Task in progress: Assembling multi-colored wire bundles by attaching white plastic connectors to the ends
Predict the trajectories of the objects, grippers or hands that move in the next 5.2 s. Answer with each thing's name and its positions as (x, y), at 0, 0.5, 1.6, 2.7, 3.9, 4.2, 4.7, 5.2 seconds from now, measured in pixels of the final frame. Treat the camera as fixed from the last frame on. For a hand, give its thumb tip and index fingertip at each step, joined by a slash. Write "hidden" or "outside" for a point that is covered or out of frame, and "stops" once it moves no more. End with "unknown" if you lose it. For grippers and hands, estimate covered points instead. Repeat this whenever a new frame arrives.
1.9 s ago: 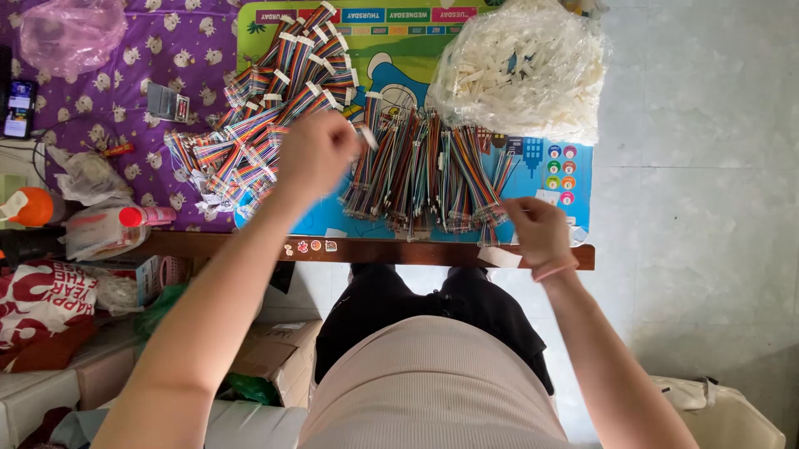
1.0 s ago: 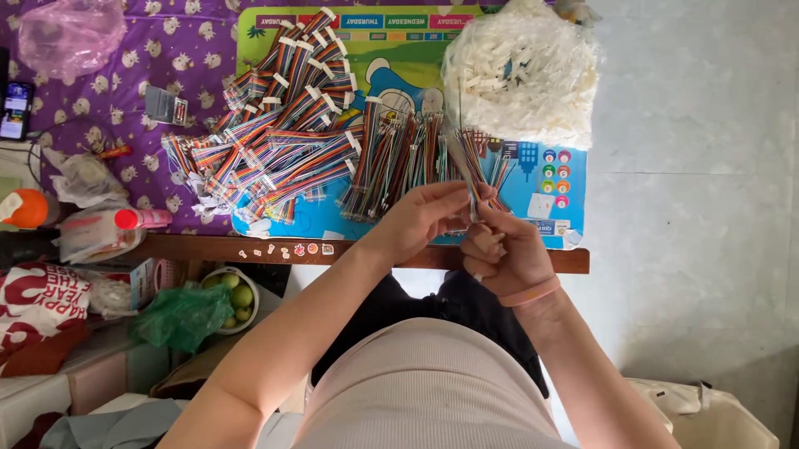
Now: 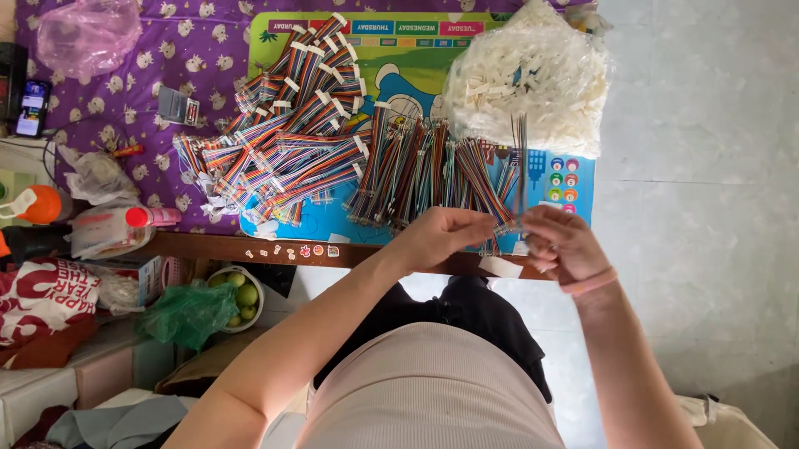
multi-colored wire bundle: (519, 172) (489, 168) (453, 256) (415, 265) (395, 261) (391, 254) (400, 246) (400, 247)
white plastic connector: hidden hidden hidden (471, 213) (460, 227) (471, 237) (474, 238) (477, 243)
left hand: (498, 227)/(501, 227) (486, 217)/(494, 214) (487, 218)/(482, 228) (453, 240)/(457, 243) (457, 256)/(454, 259) (453, 256)/(449, 258) (456, 249)/(453, 255) (455, 256)/(453, 260)
right hand: (523, 218)/(523, 222) (479, 243)/(482, 253) (482, 184)/(473, 187) (475, 221)/(463, 184) (469, 244)/(457, 228) (481, 249)/(464, 230) (487, 248)/(467, 225) (489, 251)/(473, 231)

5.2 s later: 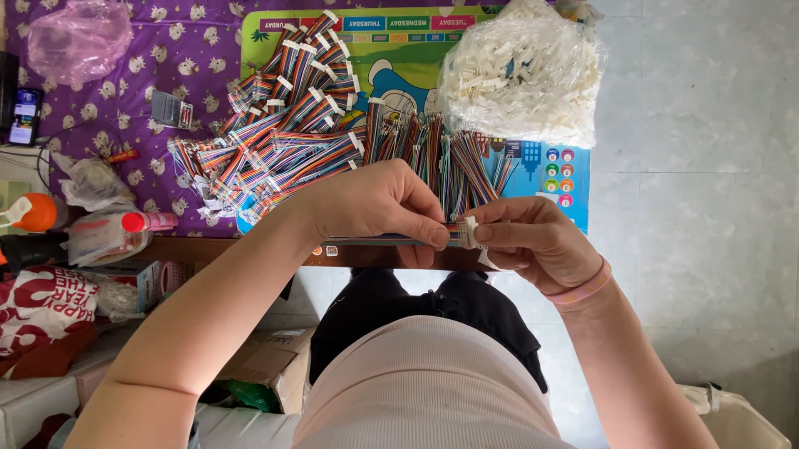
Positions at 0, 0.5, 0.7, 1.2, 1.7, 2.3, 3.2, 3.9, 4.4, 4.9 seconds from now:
multi-colored wire bundle: (393, 237) (393, 240) (392, 242) (394, 239) (400, 250) stops
white plastic connector: (471, 232) (468, 235) (467, 233) (467, 229) (475, 241) (475, 245) (470, 243) (472, 242) (467, 247) (462, 247)
left hand: (448, 244)/(446, 248) (447, 243)/(449, 250) (448, 247)/(450, 250) (448, 243)/(446, 244) (458, 255)/(456, 258) (459, 256)/(454, 260) (446, 250)/(450, 258) (448, 247)/(451, 256) (453, 258)/(451, 271) (436, 249)/(434, 276)
right hand: (482, 240)/(466, 221) (477, 242)/(459, 224) (476, 242)/(459, 222) (476, 239)/(463, 229) (486, 245)/(477, 237) (486, 250)/(469, 239) (479, 251)/(466, 234) (476, 253)/(469, 237) (471, 257)/(467, 244) (463, 250)/(462, 245)

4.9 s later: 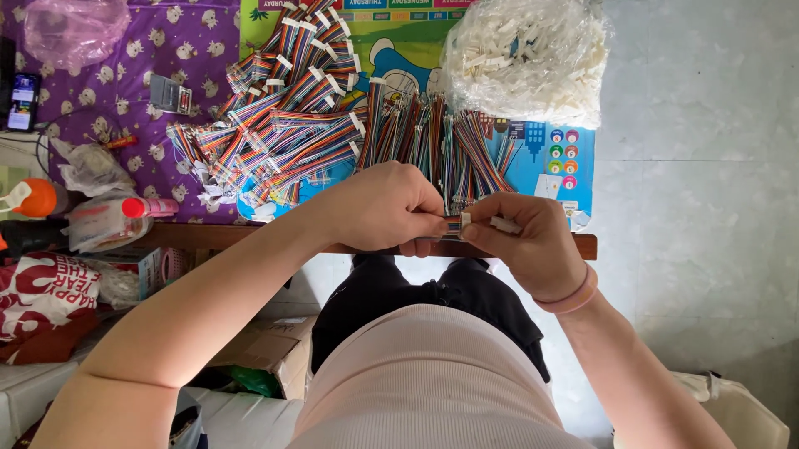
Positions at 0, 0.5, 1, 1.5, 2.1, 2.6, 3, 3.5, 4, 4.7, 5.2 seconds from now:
multi-colored wire bundle: (406, 228) (402, 221) (416, 205) (410, 199) (403, 203) (407, 194) (403, 195) (407, 181) (404, 183) (279, 109) (317, 128)
white plastic connector: (466, 223) (464, 216) (478, 196) (473, 187) (481, 200) (485, 199) (478, 192) (479, 174) (470, 166) (297, 62) (305, 67)
left hand: (440, 224)/(438, 251) (444, 220)/(436, 246) (450, 203)/(437, 226) (453, 204)/(439, 224) (454, 212)/(443, 220) (453, 206)/(444, 215) (455, 211)/(445, 221) (453, 198)/(443, 209) (457, 199)/(446, 209) (306, 109)/(296, 102) (353, 123)/(350, 124)
right hand: (466, 227)/(465, 222) (465, 231)/(464, 224) (470, 216)/(469, 209) (470, 213)/(468, 207) (484, 213)/(478, 205) (484, 210)/(477, 204) (481, 209)/(476, 201) (477, 204)/(471, 196) (470, 203)/(466, 198) (510, 191)/(507, 199) (530, 176)/(526, 188)

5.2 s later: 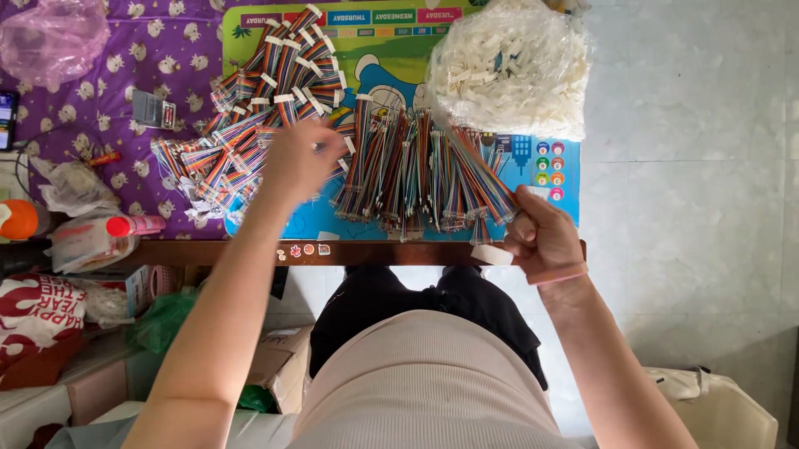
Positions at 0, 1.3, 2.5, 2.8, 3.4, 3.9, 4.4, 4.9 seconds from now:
multi-colored wire bundle: (481, 168) (430, 185) (437, 233) (434, 239) (411, 234) (403, 250) (395, 257) (384, 250)
white plastic connector: hidden hidden hidden hidden hidden (450, 197) (463, 225) (458, 229)
left hand: (342, 143)/(339, 142) (433, 137)/(445, 138) (472, 198)/(476, 209) (476, 200)/(477, 218) (453, 206)/(458, 205) (443, 231)/(449, 230) (443, 244)/(449, 244) (442, 246)/(440, 250)
right hand: (519, 191)/(516, 204) (453, 248)/(452, 255) (460, 165)/(449, 168) (466, 172)/(454, 185) (468, 177)/(456, 184) (460, 201)/(441, 187) (448, 228)/(426, 209) (473, 231)/(455, 224)

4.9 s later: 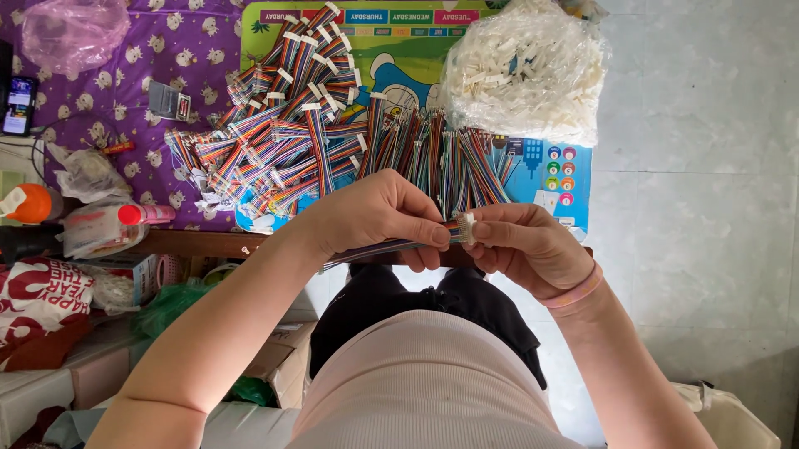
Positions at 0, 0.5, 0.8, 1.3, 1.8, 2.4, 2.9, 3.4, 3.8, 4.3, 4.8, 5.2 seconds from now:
multi-colored wire bundle: (393, 246) (399, 232) (398, 228) (396, 239) (401, 242) (408, 235) (411, 239) (412, 241) (416, 235) (409, 234) (316, 155) (316, 155)
white plastic connector: (467, 228) (468, 228) (466, 227) (468, 232) (465, 235) (466, 232) (459, 239) (459, 236) (462, 229) (450, 231) (403, 183) (364, 144)
left hand: (452, 243)/(450, 247) (453, 243)/(454, 246) (447, 243)/(450, 244) (449, 244)/(451, 245) (449, 247)/(452, 251) (451, 246)/(450, 252) (451, 253)/(447, 265) (442, 244)/(439, 263) (451, 239)/(442, 262) (436, 235)/(426, 246) (394, 161)/(399, 153) (449, 213)/(451, 223)
right hand: (482, 231)/(465, 223) (482, 233)/(463, 219) (476, 233)/(457, 217) (475, 237)/(460, 221) (470, 239)/(458, 227) (468, 239)/(462, 231) (454, 250)/(454, 238) (453, 243)/(454, 239) (460, 237)/(461, 231) (447, 239)/(446, 230) (510, 210)/(518, 213) (497, 213)/(498, 225)

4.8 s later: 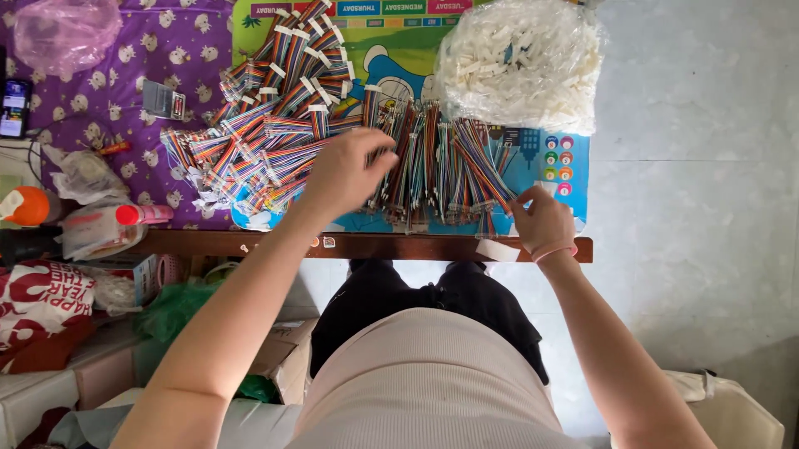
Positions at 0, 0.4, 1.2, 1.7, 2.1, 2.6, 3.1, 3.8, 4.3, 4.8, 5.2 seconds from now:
white plastic connector: (397, 178) (356, 139) stops
multi-colored wire bundle: (484, 168) (479, 175) (473, 151) (465, 149) (438, 148) (443, 167) (443, 224) (432, 247) (424, 244) (431, 251) (423, 245)
left hand: (390, 156)/(394, 148) (446, 207)/(448, 217) (476, 194)/(481, 202) (488, 198)/(492, 206) (483, 180)/(490, 184) (443, 130)/(459, 133) (479, 179)/(481, 197) (465, 215)/(461, 224) (460, 213)/(454, 221) (458, 212)/(463, 220) (458, 208)/(460, 216)
right hand: (509, 203)/(517, 205) (495, 206)/(496, 218) (479, 215)/(470, 235) (462, 226)/(463, 252) (472, 216)/(478, 242) (455, 229)/(478, 269) (499, 183)/(476, 199) (463, 174)/(454, 197) (462, 181)/(451, 205) (470, 178)/(457, 194) (472, 181)/(455, 195)

